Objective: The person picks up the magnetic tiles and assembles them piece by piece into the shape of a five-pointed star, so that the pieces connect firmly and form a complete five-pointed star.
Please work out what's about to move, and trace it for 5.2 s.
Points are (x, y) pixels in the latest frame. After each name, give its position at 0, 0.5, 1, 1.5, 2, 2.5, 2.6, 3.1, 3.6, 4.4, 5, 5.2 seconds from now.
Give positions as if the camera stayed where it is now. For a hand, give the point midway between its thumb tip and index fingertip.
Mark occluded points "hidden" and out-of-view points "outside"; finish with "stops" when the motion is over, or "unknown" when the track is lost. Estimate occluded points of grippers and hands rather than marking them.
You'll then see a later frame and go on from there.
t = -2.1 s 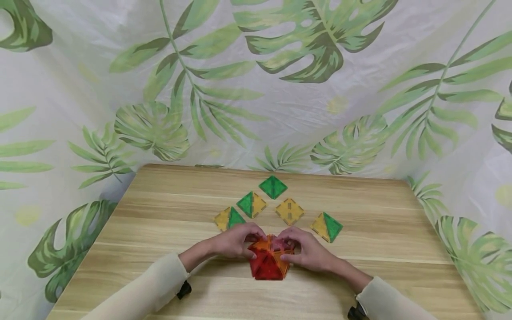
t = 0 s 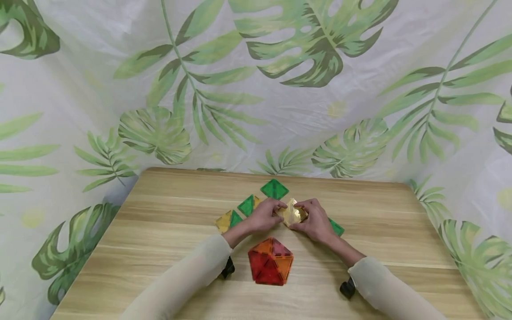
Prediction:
yellow magnetic tile pair: (292, 214) (288, 219) (285, 228) (282, 237) (283, 238) (281, 237) (286, 236) stops
left hand: (276, 212) (273, 211) (270, 219) (269, 228) (271, 231) (267, 226) (263, 223) (234, 212) (213, 213) (216, 219) stops
right hand: (283, 215) (283, 215) (283, 228) (282, 237) (281, 239) (282, 233) (281, 229) (259, 217) (241, 223) (234, 225) stops

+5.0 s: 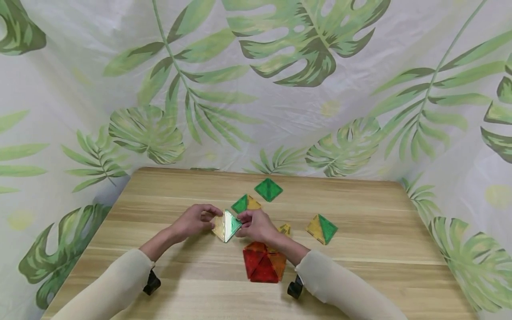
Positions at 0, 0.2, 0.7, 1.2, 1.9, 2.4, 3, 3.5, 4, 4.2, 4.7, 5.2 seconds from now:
red and orange magnetic tile pentagon: (264, 260) (264, 260) (264, 260) (264, 260) (264, 260) (264, 260) (264, 260) (266, 257) (264, 255) (262, 251) (257, 248) (256, 248)
yellow magnetic tile pair: (284, 231) (284, 231) (284, 231) (284, 231) (284, 231) (284, 231) (284, 231) (277, 241) (282, 246) (281, 249) (275, 256) (278, 257)
yellow and green magnetic tile pair: (226, 226) (226, 228) (232, 224) (244, 224) (254, 233) (255, 235) (254, 235) (258, 236) (268, 228) (272, 227) (278, 231) (279, 232)
left hand: (210, 219) (213, 221) (219, 217) (229, 218) (236, 230) (239, 233) (242, 225) (247, 231) (257, 223) (262, 220) (271, 220) (259, 221)
right hand: (228, 225) (227, 225) (232, 216) (244, 217) (253, 226) (253, 230) (260, 224) (272, 234) (279, 241) (279, 246) (270, 254) (278, 226)

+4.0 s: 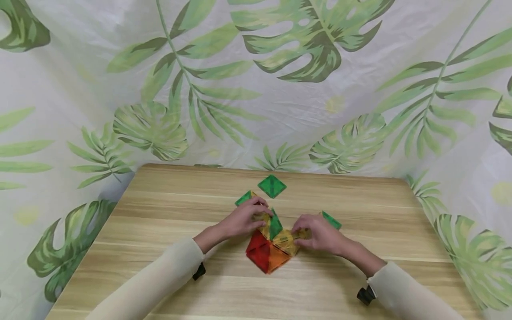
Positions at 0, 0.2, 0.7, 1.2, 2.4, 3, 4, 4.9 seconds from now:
red and orange magnetic tile pentagon: (267, 252) (266, 248) (260, 245) (260, 245) (268, 235) stops
yellow magnetic tile pair: (286, 243) (285, 246) (279, 253) (281, 254) (268, 258) (262, 259) stops
yellow and green magnetic tile pair: (271, 225) (276, 224) (281, 228) (282, 229) (287, 247) (286, 252) stops
left hand: (260, 219) (265, 217) (275, 217) (263, 218) (254, 229) (248, 221) (234, 203) (235, 201)
right hand: (282, 238) (282, 243) (274, 251) (282, 223) (285, 246) (276, 230) (254, 204) (251, 205)

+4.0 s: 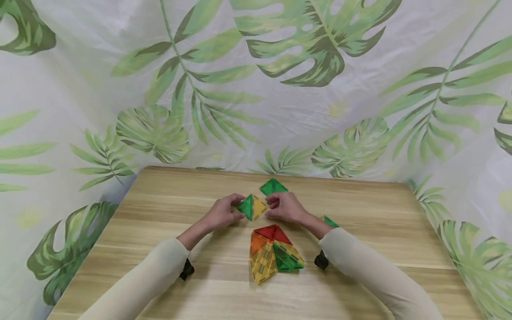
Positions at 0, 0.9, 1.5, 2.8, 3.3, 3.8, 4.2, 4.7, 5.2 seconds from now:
yellow and green magnetic tile pair: (252, 207) (253, 208) (256, 209) (281, 221) (285, 225) (286, 228) stops
left hand: (236, 206) (237, 204) (238, 204) (266, 214) (273, 216) (275, 219) (276, 220) (268, 211) (255, 190)
right hand: (256, 207) (253, 208) (253, 209) (279, 221) (284, 228) (284, 233) (285, 235) (292, 214) (284, 193)

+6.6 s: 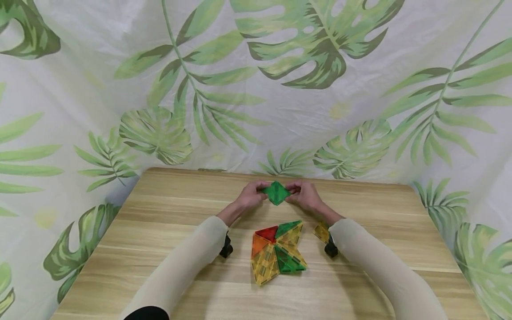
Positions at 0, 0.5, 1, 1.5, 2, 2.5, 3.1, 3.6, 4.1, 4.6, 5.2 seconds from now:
yellow magnetic tile pair: (265, 265) (265, 265) (265, 265) (265, 265) (265, 265) (265, 265) (265, 265) (265, 265) (265, 265) (265, 267) (255, 254)
green magnetic tile pair: (276, 193) (276, 196) (278, 198) (277, 199) (271, 204) (266, 216) (266, 222) (267, 224) (267, 224) (267, 224) (278, 220)
left hand: (260, 190) (259, 192) (262, 194) (260, 195) (253, 202) (248, 215) (247, 221) (250, 223) (253, 231) (258, 241) (254, 237)
right hand: (276, 193) (275, 195) (275, 196) (275, 194) (270, 199) (264, 210) (263, 216) (264, 219) (260, 213) (255, 211) (268, 210)

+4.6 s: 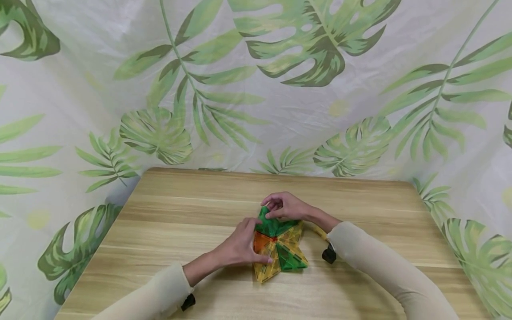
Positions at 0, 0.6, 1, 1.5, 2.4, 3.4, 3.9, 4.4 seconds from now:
red and orange magnetic tile pentagon: (271, 241) (271, 236) (274, 231) stops
yellow magnetic tile pair: (266, 265) (256, 252) (256, 233) (259, 226) hidden (249, 218) stops
yellow and green magnetic tile pair: (291, 256) (281, 255) (265, 250) (260, 244) (258, 242) hidden hidden hidden
yellow and green magnetic tile pair: (290, 232) (295, 236) (289, 250) (283, 252) stops
green magnetic tile pair: (268, 222) (279, 218) (290, 227) (293, 235) stops
yellow and green magnetic tile pair: (321, 232) (321, 232) (321, 232) (321, 232) (321, 232) (327, 225) (326, 221) (323, 218)
left hand: (259, 239) (254, 236) (250, 226) (253, 222) (299, 214) (308, 217) stops
right hand: (255, 210) (269, 208) (285, 217) (293, 227) (327, 221) (319, 224) (318, 222) (317, 215)

